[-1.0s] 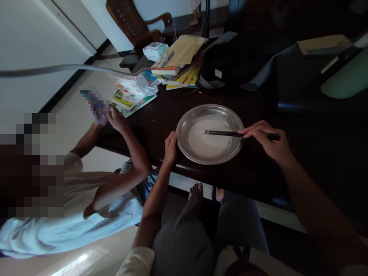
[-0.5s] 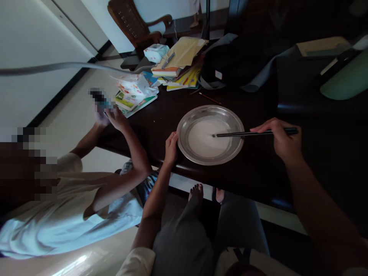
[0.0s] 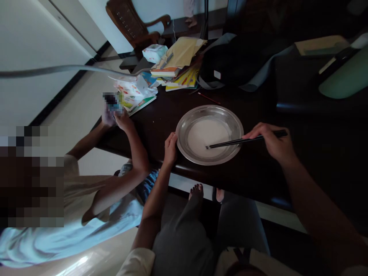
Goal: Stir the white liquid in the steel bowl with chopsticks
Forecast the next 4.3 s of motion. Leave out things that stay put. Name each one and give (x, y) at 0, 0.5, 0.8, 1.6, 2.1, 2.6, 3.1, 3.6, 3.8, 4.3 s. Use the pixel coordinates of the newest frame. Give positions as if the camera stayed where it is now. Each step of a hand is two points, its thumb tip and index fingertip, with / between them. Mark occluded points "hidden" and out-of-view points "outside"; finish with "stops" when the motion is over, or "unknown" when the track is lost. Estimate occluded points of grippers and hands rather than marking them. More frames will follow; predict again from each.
pair of black chopsticks: (247, 140) (241, 136) (241, 139) (240, 140) (245, 132) (255, 135) (242, 141) (247, 133) (247, 138) (249, 131)
right hand: (259, 126)/(250, 139) (253, 129)/(246, 138) (254, 129)/(247, 139) (253, 130)/(246, 139) (255, 127)/(248, 136) (263, 123)/(254, 136) (255, 130)/(248, 140) (257, 127)/(250, 136) (259, 126)/(251, 137) (260, 125)/(252, 135)

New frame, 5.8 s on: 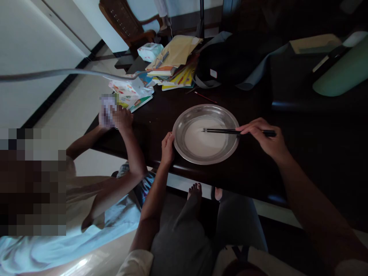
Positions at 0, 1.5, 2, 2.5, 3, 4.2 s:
pair of black chopsticks: (239, 132) (243, 137) (235, 138) (241, 130) (251, 131) (250, 127)
left hand: (175, 132)/(172, 143) (175, 131)/(174, 143) (177, 130)/(176, 143) (176, 130)/(175, 143) (176, 130)/(176, 142) (174, 122)/(174, 129)
right hand: (249, 127)/(243, 135) (254, 125)/(246, 137) (248, 131)/(240, 139) (251, 128)/(243, 134) (260, 121)/(249, 133) (265, 115)/(252, 128)

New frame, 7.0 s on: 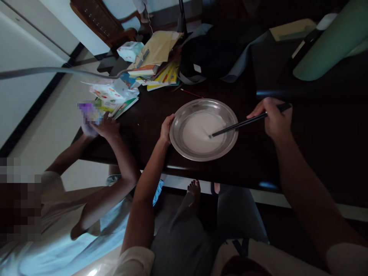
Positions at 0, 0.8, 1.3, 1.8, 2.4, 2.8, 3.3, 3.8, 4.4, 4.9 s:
pair of black chopsticks: (250, 121) (250, 119) (244, 123) (235, 126) (235, 118) (230, 121) (239, 118) (243, 117) (246, 122) (238, 125)
right hand: (260, 97)/(252, 117) (258, 99)/(248, 112) (252, 103)/(243, 117) (244, 108)/(238, 120) (244, 107)/(238, 117) (240, 112)/(234, 120) (247, 108)/(239, 115) (252, 103)/(242, 114) (255, 103)/(243, 116) (250, 108)/(239, 121)

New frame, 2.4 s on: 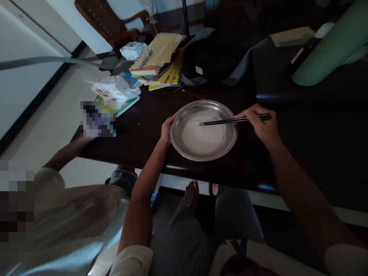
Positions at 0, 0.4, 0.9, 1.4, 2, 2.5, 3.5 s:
pair of black chopsticks: (235, 120) (230, 123) (239, 120) (243, 119) (245, 124) (238, 127) (236, 128)
right hand: (244, 110)/(238, 119) (240, 114)/(234, 121) (247, 110)/(239, 117) (252, 106)/(242, 116) (254, 106)/(243, 118) (250, 110)/(238, 123) (247, 113)/(234, 127)

